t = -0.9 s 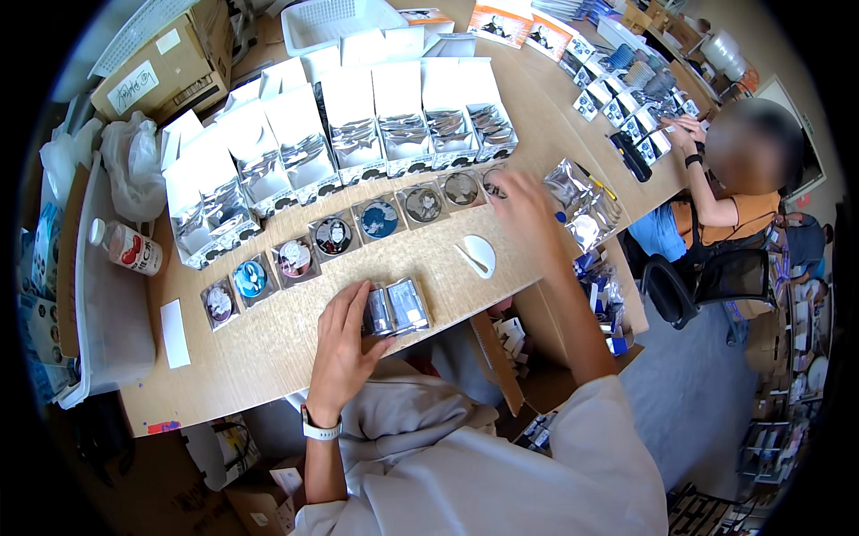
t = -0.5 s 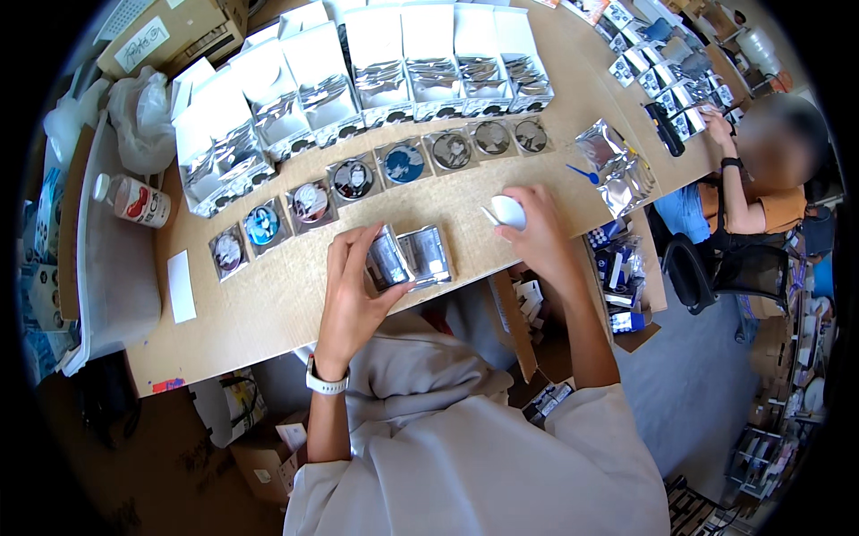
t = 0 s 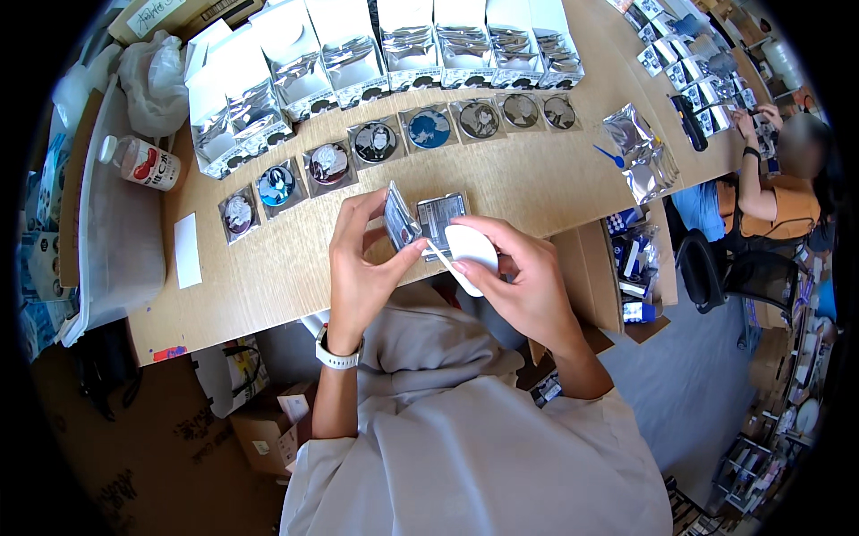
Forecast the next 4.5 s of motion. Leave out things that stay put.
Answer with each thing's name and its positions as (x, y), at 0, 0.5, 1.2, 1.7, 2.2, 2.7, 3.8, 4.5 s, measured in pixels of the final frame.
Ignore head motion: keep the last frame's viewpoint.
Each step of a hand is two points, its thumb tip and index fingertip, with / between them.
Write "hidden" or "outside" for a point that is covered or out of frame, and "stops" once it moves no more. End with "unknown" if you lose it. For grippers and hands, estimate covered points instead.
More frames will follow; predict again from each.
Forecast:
white oval letter opener: (468, 255) (463, 246) (469, 194) (548, 172) (539, 192) (539, 192) (539, 192) hidden
silver foil badge packet: (400, 218) (404, 226) (450, 249) (441, 264) (432, 300) (431, 314) (423, 304) (370, 48)
left hand: (425, 243)/(393, 192) (428, 249)/(393, 194) (456, 272)/(437, 221) (455, 300)/(447, 228) (428, 349)/(444, 266) (425, 354)/(450, 279) (383, 338)/(444, 277) (357, 289)/(390, 250)
right hand: (456, 266)/(459, 223) (451, 252)/(455, 217) (457, 191)/(460, 173) (538, 165)/(545, 153) (458, 300)/(457, 293) (458, 317)/(456, 303) (438, 320)/(416, 298) (365, 58)/(358, 46)

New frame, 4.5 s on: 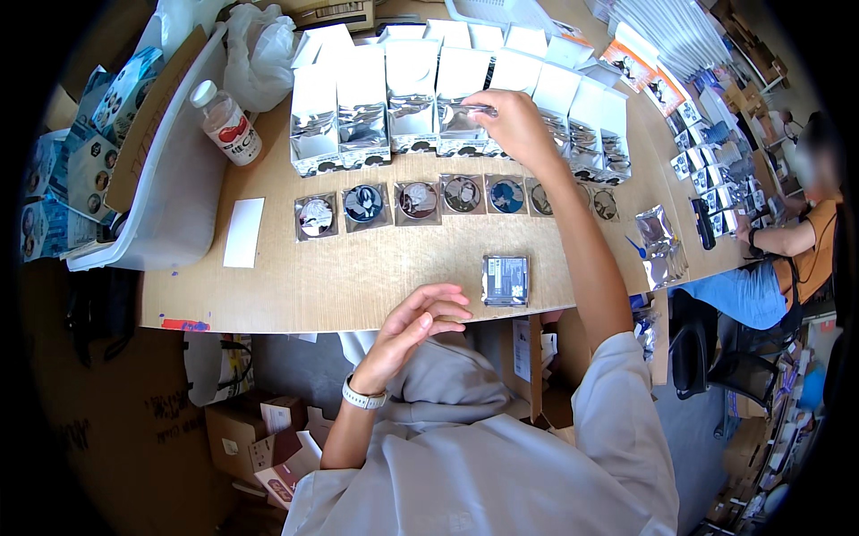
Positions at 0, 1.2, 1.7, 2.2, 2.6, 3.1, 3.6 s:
white oval letter opener: hidden (581, 262) (553, 305) (553, 308) (556, 297) (583, 248) (593, 263)
silver foil badge packet: (506, 280) (511, 273) (499, 267) (498, 271) (502, 279) (517, 312) (504, 330)
left hand: (432, 316)/(458, 290) (503, 297)/(504, 248) (500, 286)/(489, 253) (498, 291)/(488, 253) (503, 302)/(492, 257) (514, 344)/(518, 284) (487, 366)/(503, 308)
right hand: (468, 117)/(463, 104) (574, 270)/(589, 251) (537, 304)/(540, 281) (538, 304)/(541, 284) (543, 290)/(545, 274) (576, 241)/(582, 230) (529, 330)/(531, 323)

